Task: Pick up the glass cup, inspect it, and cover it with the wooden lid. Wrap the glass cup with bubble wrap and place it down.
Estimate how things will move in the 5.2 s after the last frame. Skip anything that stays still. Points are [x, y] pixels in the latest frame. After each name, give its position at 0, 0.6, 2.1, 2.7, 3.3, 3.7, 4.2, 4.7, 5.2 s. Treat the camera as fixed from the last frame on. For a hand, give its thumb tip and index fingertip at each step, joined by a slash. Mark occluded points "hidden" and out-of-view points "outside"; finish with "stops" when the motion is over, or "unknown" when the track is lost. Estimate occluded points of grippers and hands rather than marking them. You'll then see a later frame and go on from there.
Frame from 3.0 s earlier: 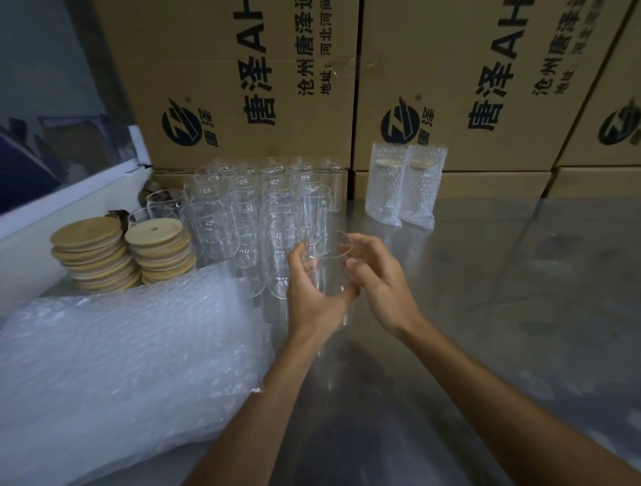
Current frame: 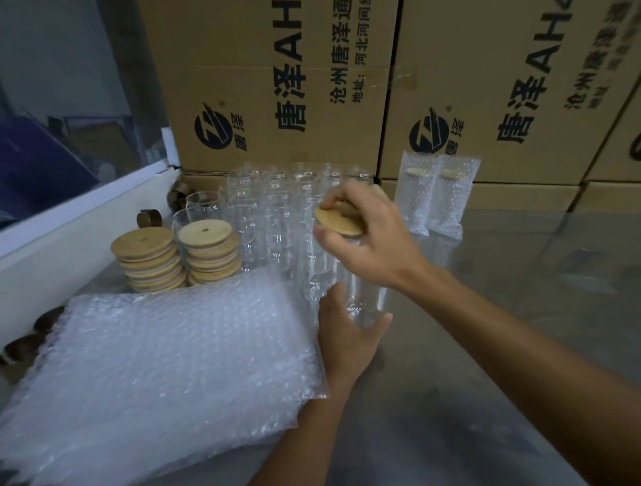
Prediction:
clear glass cup: [365, 286] [385, 285] [398, 276] [440, 266] [453, 262] [445, 258] stops
round wooden lid: [340, 220] [393, 237] [396, 230] [438, 227] [454, 227] [447, 226] stops
bubble wrap pouch: [180, 351] [180, 351] [180, 351] [180, 351] [169, 344] [173, 343] [238, 287] [338, 291] [388, 325]
left hand: [386, 312]/[345, 284] [393, 306]/[348, 264] [400, 302]/[350, 261] [436, 261]/[422, 276] [283, 306]/[267, 314] [267, 309]/[263, 304] [327, 247]/[338, 238] [398, 275]/[388, 268] [366, 293]/[378, 286]
right hand: [317, 226]/[325, 210] [363, 242]/[366, 230] [354, 245]/[380, 203] [388, 274]/[424, 245] [415, 274]/[437, 251] [421, 285]/[445, 287] [369, 256]/[351, 278] [389, 278]/[385, 293] [413, 292]/[416, 299]

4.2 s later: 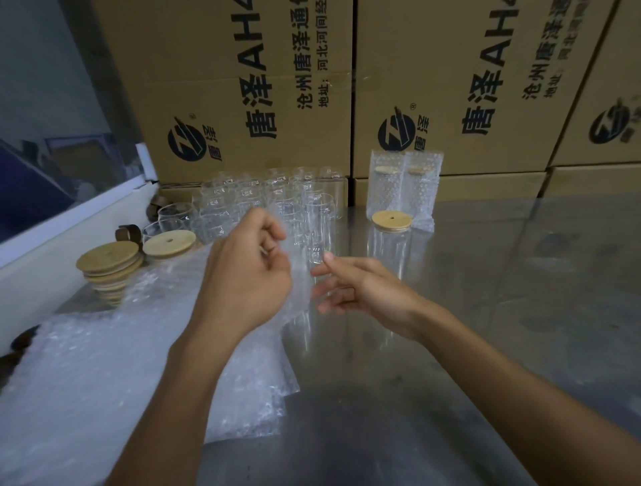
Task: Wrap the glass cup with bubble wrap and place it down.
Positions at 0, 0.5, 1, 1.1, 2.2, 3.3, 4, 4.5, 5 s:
clear glass cup: [389, 251] [389, 251] [389, 251] [389, 251] [419, 208] [369, 271] [358, 286] [357, 289] [365, 289]
round wooden lid: [392, 218] [392, 218] [392, 218] [392, 218] [467, 189] [382, 243] [356, 247] [346, 256] [359, 251]
bubble wrap pouch: [185, 291] [294, 288] [350, 317] [352, 314] [351, 315] [351, 326] [357, 308] [359, 286] [366, 284]
left hand: [279, 248]/[284, 239] [357, 270]/[345, 263] [332, 289]/[342, 282] [320, 284]/[330, 277] [335, 285]/[339, 279] [330, 283]/[336, 279] [322, 263]/[328, 257] [316, 232]/[319, 228] [334, 235]/[336, 231]
right hand: [321, 253]/[310, 276] [350, 273]/[346, 287] [378, 284]/[379, 291] [386, 277]/[387, 286] [413, 201]/[409, 217] [362, 307]/[366, 271] [384, 256]/[378, 246] [380, 220]/[382, 209] [359, 283]/[390, 228]

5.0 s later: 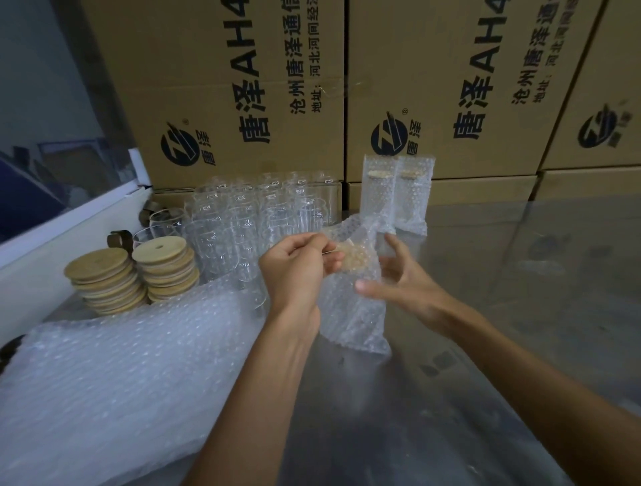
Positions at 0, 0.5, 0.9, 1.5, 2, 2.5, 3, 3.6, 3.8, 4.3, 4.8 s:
clear glass cup: [353, 296] [350, 297] [350, 299] [345, 296] [351, 296] [352, 308] [354, 308] [380, 273] [424, 257] [471, 209] [445, 202]
round wooden lid: [348, 258] [343, 257] [342, 263] [340, 257] [354, 256] [353, 271] [355, 269] [383, 231] [435, 218] [480, 182] [448, 172]
bubble wrap pouch: [355, 291] [353, 288] [349, 291] [347, 284] [349, 284] [350, 300] [352, 294] [381, 262] [427, 247] [473, 201] [447, 195]
left hand: [323, 241]/[325, 238] [326, 270]/[299, 238] [338, 246]/[337, 256] [295, 228]/[309, 231] [325, 258]/[322, 257] [337, 252]/[335, 251] [340, 247]/[330, 253] [388, 243]/[362, 227] [379, 271]/[361, 265] [405, 319]/[384, 312] [400, 294]/[375, 308]
right hand: [349, 289]/[380, 233] [341, 287]/[346, 250] [354, 252]/[352, 254] [375, 258]/[384, 290] [342, 281]/[360, 251] [366, 244]/[355, 243] [347, 360]/[355, 299] [362, 331]/[370, 288] [396, 302]/[405, 281] [445, 233]/[472, 228] [427, 217]/[454, 212]

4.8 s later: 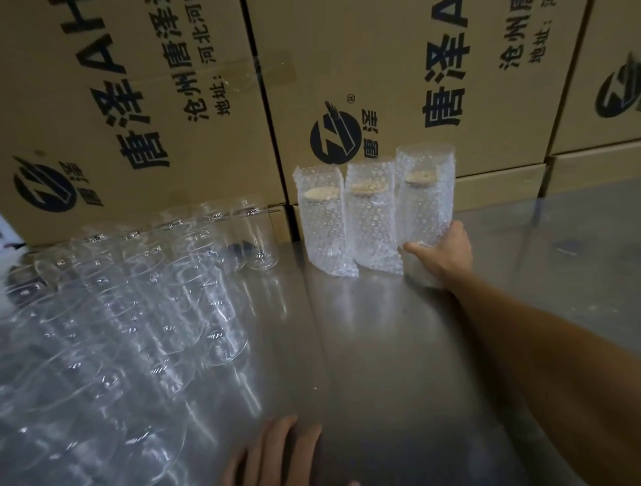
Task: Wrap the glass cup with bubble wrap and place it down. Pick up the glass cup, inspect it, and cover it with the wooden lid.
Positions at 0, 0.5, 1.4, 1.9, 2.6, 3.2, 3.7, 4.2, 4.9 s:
clear glass cup: [213, 314] [213, 314] [213, 314] [215, 321] [200, 424] [223, 441] [223, 419] [230, 452] [221, 426]
left hand: [345, 442]/[317, 445] outside/[326, 458] [274, 481]/[268, 433] [277, 472]/[265, 439] [262, 480]/[190, 403] outside/[222, 404] outside/[224, 417] outside/[213, 438] outside/[200, 429]
right hand: [402, 244]/[440, 230] [414, 253]/[451, 241] [173, 300]/[184, 251] [192, 317]/[215, 315] outside outside/[178, 443] [190, 420]/[181, 371] [91, 453]/[227, 406] [200, 384]/[206, 368]

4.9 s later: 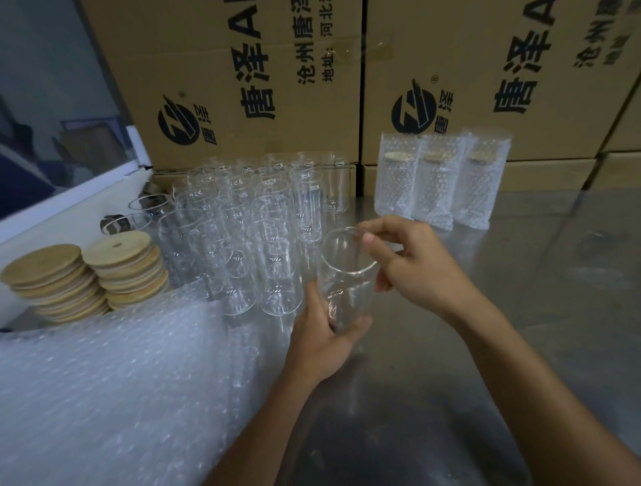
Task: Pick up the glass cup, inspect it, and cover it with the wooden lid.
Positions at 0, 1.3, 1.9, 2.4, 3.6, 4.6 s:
clear glass cup: [349, 276] [338, 283] [345, 278] [348, 278] [368, 279] [349, 268]
left hand: [372, 319]/[334, 276] [356, 305]/[320, 260] [359, 301]/[314, 259] [364, 311]/[315, 266] [368, 309]/[324, 254] [382, 328]/[337, 283]
right hand: [362, 236]/[357, 234] [368, 236]/[345, 265] [332, 240]/[340, 262] [358, 224]/[344, 247] [359, 238]/[347, 267] [331, 256]/[365, 210]

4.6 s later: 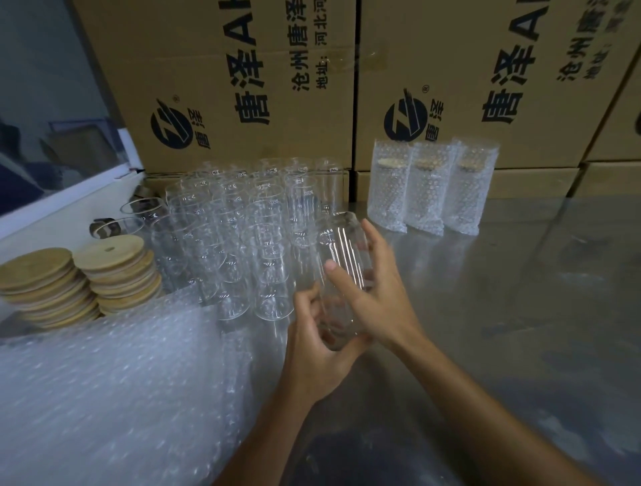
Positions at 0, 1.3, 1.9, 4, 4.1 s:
clear glass cup: [344, 273] [360, 274] [350, 286] hidden hidden
pale round wooden lid: [108, 252] [108, 252] [108, 252] [90, 256] [98, 255]
left hand: [376, 333]/[332, 287] [372, 329]/[341, 299] [343, 323]/[326, 287] unknown
right hand: [326, 261]/[359, 216] [365, 241]/[368, 231] [382, 245]/[355, 257] [78, 270]/[104, 255] [80, 268]/[112, 251]

